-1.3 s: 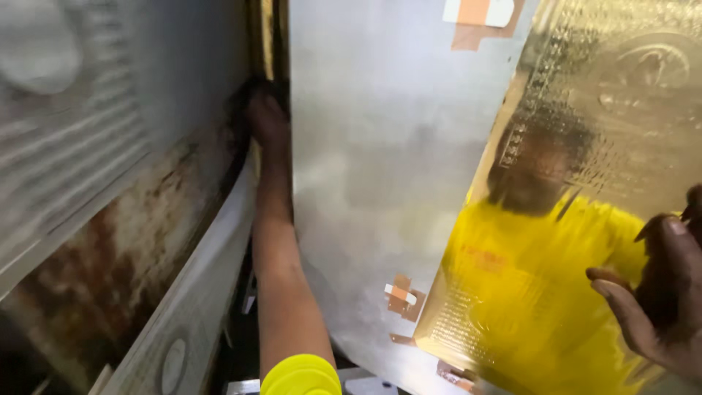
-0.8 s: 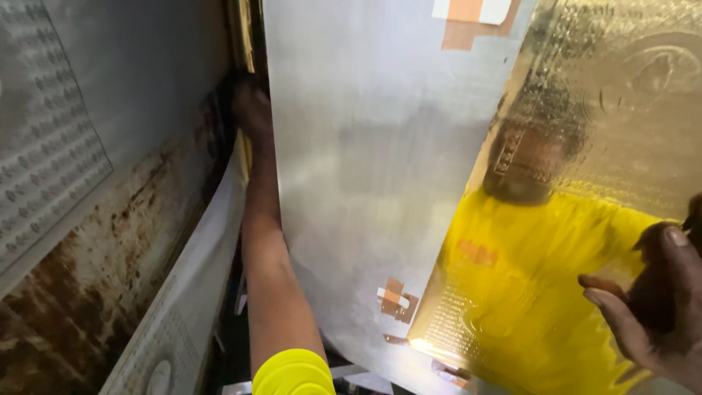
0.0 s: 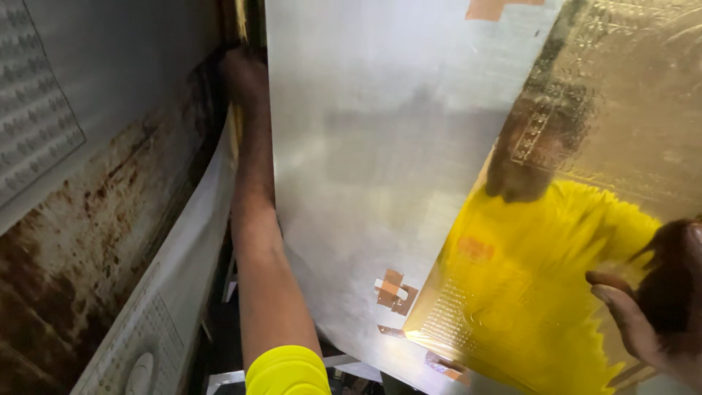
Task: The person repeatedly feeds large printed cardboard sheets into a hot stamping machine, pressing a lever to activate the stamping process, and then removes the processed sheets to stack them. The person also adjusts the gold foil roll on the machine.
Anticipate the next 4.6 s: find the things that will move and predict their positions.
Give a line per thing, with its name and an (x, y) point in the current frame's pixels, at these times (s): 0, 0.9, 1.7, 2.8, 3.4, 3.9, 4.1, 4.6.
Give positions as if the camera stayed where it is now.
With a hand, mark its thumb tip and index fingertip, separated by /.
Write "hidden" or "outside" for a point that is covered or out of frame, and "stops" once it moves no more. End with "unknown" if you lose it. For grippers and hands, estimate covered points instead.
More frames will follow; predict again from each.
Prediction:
left hand: (251, 36)/(246, 33) (240, 30)/(232, 36) (260, 40)/(238, 28) (257, 66)/(242, 31) (260, 55)/(257, 40) (266, 70)/(270, 73) (244, 110)/(246, 98) (611, 154)/(630, 101)
right hand: (604, 294)/(664, 243) (616, 290)/(662, 237) (631, 290)/(675, 236) (643, 298)/(686, 243) (612, 272)/(698, 219) (601, 277)/(689, 215) (611, 300)/(696, 215) (601, 293)/outside

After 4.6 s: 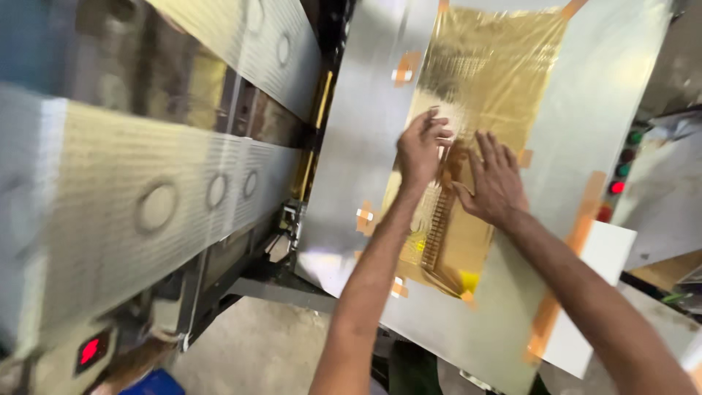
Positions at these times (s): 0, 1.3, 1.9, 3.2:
left hand: (437, 124)/(438, 108) (616, 70)/(628, 54) (436, 385)/(436, 376) outside/(570, 379)
right hand: (447, 182)/(469, 138) outside/(565, 388) outside/(579, 387) outside

